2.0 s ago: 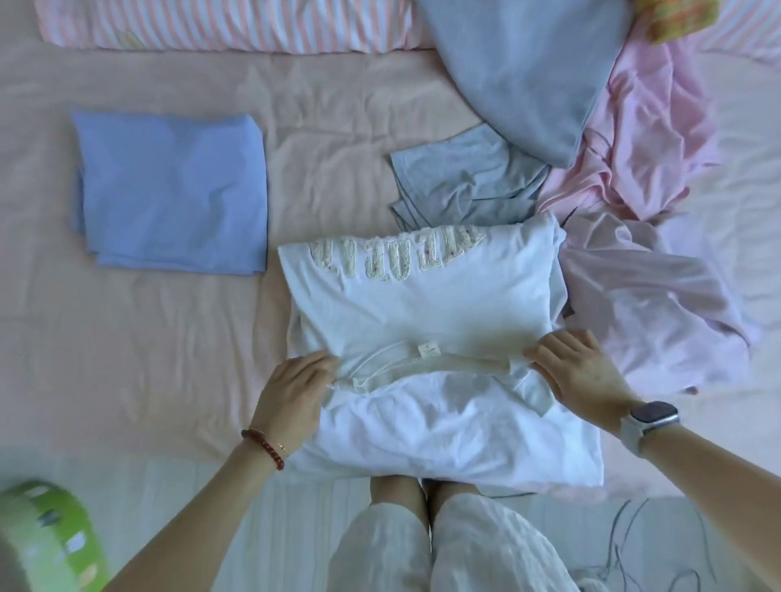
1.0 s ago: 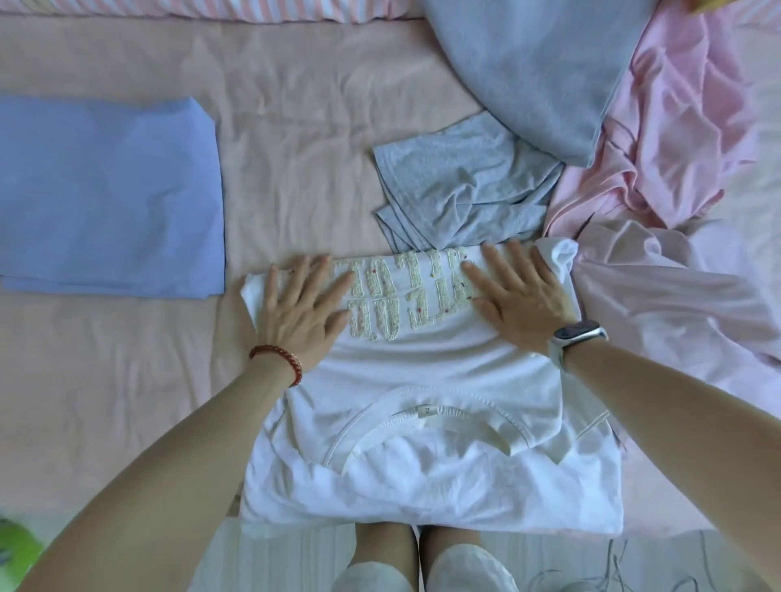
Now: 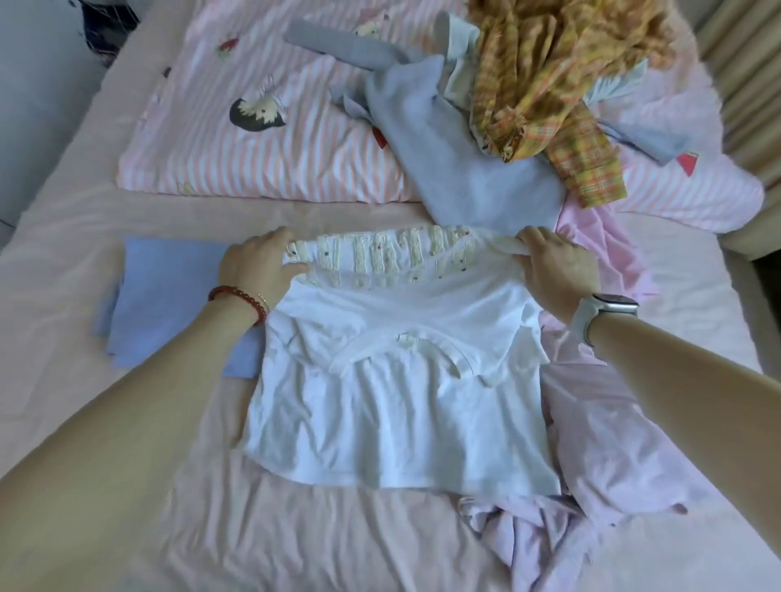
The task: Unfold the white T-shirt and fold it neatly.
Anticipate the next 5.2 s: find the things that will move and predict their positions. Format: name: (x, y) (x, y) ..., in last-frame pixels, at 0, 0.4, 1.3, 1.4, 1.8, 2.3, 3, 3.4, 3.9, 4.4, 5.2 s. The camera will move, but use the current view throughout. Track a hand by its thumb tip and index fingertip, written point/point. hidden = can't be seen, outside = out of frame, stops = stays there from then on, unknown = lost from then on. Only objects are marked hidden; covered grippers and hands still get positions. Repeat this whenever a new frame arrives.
white T-shirt: (403, 360) (403, 383) (395, 390) (393, 387) (389, 385) (390, 385) (394, 385) (401, 381) (401, 381) (397, 386) (400, 391)
left hand: (306, 258)/(285, 238) (275, 397)/(291, 387) (256, 414)/(255, 417) (259, 404)/(257, 407) (244, 322)/(250, 335) (369, 397)/(367, 365) (435, 430)/(428, 395) (430, 428)/(428, 390) (433, 427)/(428, 391) (420, 445)/(411, 415) (294, 435)/(269, 425)
right hand: (520, 248)/(525, 238) (524, 411)/(508, 398) (403, 413)/(403, 384) (406, 412)/(404, 382) (389, 388)/(385, 356) (447, 367)/(444, 345) (548, 338)/(544, 336) (550, 347)/(552, 352) (551, 418)/(550, 410) (504, 424)/(508, 400) (497, 431)/(502, 408)

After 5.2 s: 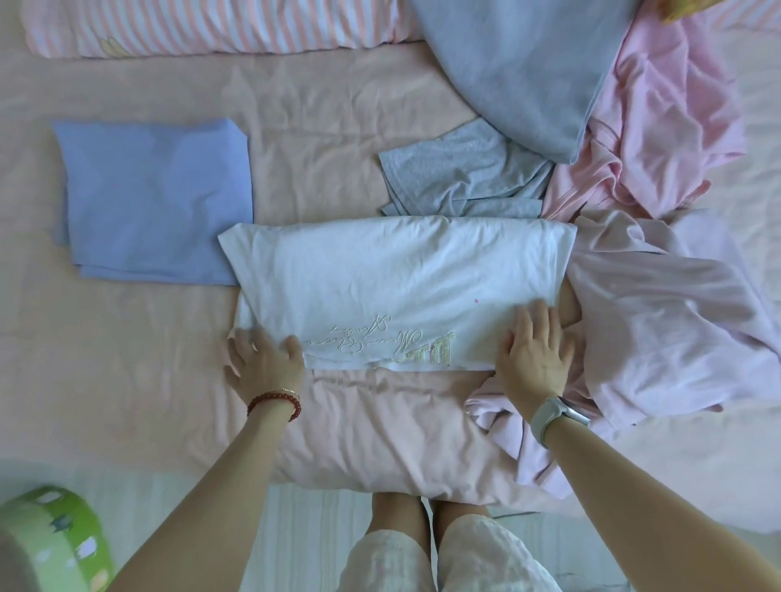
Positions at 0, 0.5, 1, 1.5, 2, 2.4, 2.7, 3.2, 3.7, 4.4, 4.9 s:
white T-shirt: (400, 293) (395, 287) (396, 288) (315, 281) (312, 290) (308, 287) (303, 285) (309, 291) (305, 290) (312, 294) (313, 299)
left hand: (288, 342)/(261, 332) (434, 342)/(434, 305) (430, 343)/(430, 312) (226, 301)/(249, 301) (268, 308)/(268, 307) (245, 304)/(241, 295) (232, 305)/(227, 293) (232, 264)/(231, 261) (203, 220)/(210, 229) (253, 310)/(239, 311) (269, 294)/(265, 286)
right hand: (512, 333)/(519, 308) (544, 306)/(551, 307) (529, 295)/(535, 310) (273, 298)/(261, 273) (384, 354)/(370, 300) (375, 350)/(376, 331) (388, 343)/(390, 345) (359, 296)/(360, 265) (339, 272)/(349, 243) (386, 322)/(406, 306) (360, 289)/(380, 281)

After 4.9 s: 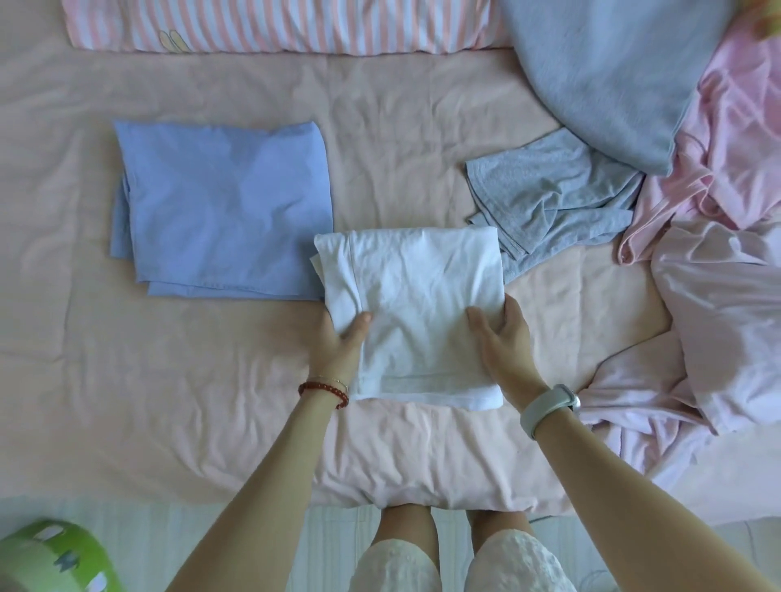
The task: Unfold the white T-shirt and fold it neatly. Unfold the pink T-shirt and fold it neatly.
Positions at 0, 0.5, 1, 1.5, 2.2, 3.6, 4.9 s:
white T-shirt: (417, 315) (235, 203) (222, 208) (234, 215) (217, 213) stops
pale pink T-shirt with red logo: (720, 336) (720, 336) (720, 336) (720, 336) (720, 336) (692, 380) (615, 341)
left hand: (370, 311)/(358, 301) (136, 189)/(126, 169) (199, 209)/(177, 170) (202, 234)/(158, 207) (486, 389)/(469, 345) (661, 369)/(622, 329) (688, 360)/(640, 302)
right hand: (470, 304)/(482, 295) (299, 193)/(313, 172) (245, 230)/(228, 194) (274, 243)/(267, 199) (599, 427)/(604, 386) outside (776, 295)/(766, 259)

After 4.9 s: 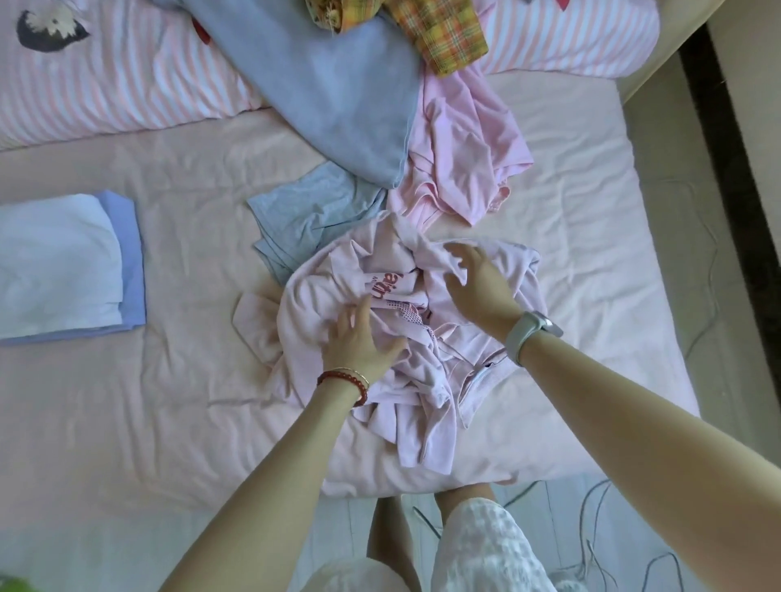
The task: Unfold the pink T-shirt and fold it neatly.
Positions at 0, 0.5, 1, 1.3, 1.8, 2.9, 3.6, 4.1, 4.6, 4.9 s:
pale pink T-shirt with red logo: (409, 330) (397, 336) (303, 328) (343, 338) (426, 339) (434, 349) hidden hidden (264, 431) (345, 312)
left hand: (400, 335)/(367, 293) (318, 310)/(306, 302) outside (103, 245)/(72, 230) (434, 316)/(438, 285) (469, 243)/(459, 236) unknown
right hand: (449, 272)/(447, 244) (402, 329)/(394, 285) (316, 239)/(328, 246) (414, 250)/(415, 257) (549, 353)/(547, 335) (507, 396)/(518, 405) unknown

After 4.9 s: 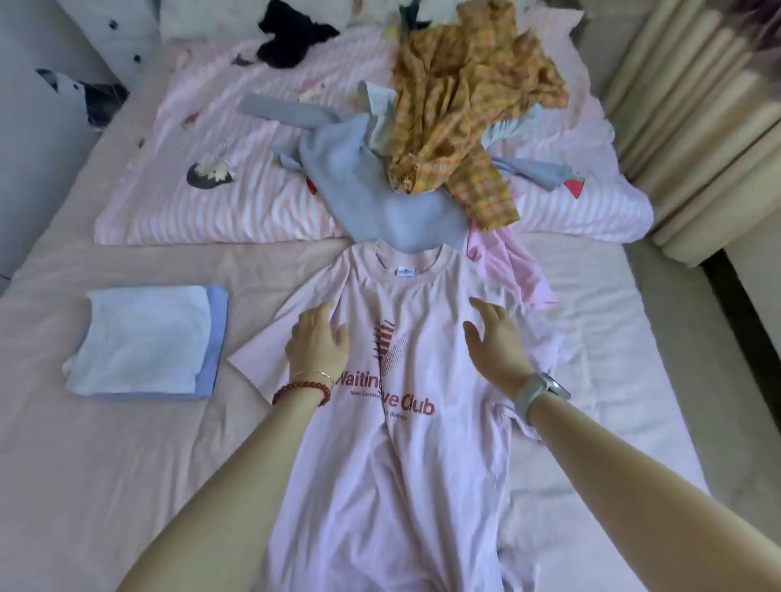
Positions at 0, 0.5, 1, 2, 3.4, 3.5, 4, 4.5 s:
pale pink T-shirt with red logo: (397, 409) (389, 404) (383, 430) (388, 432) (420, 409) (423, 409) (427, 402) (402, 409)
left hand: (339, 324)/(326, 302) (298, 513)/(273, 510) (297, 553)/(289, 545) (349, 580)/(351, 554) (542, 342)/(535, 325) (536, 317)/(539, 293) (546, 279)/(544, 274) (515, 450)/(500, 428)
right hand: (468, 324)/(473, 299) (452, 537)/(486, 541) (479, 589)/outside (477, 570)/(472, 545) (617, 364)/(615, 372) (613, 360)/(624, 376) (647, 341)/(641, 348) (605, 470)/(591, 480)

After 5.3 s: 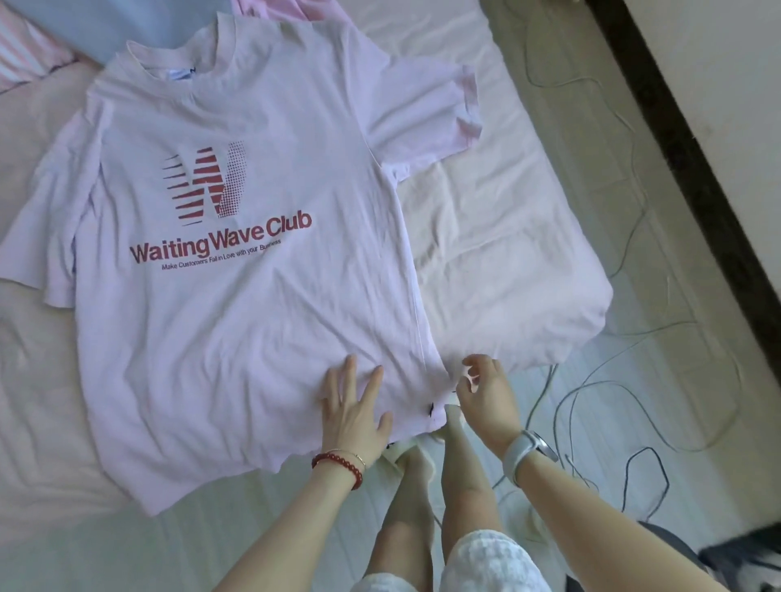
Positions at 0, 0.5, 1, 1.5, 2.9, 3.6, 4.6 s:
pale pink T-shirt with red logo: (250, 256) (249, 257) (252, 257) (266, 258) (247, 262) (233, 257) (257, 225)
left hand: (384, 408)/(377, 359) (356, 404)/(355, 369) (352, 399)/(348, 362) (359, 417)/(361, 371) (125, 476)/(133, 491) (248, 404)/(245, 396) (405, 209)/(402, 169)
right hand: (464, 377)/(459, 367) (420, 365)/(421, 370) (438, 381)/(438, 391) (464, 379)/(467, 378) (247, 457)/(237, 443) (333, 343)/(317, 321) (450, 83)/(452, 100)

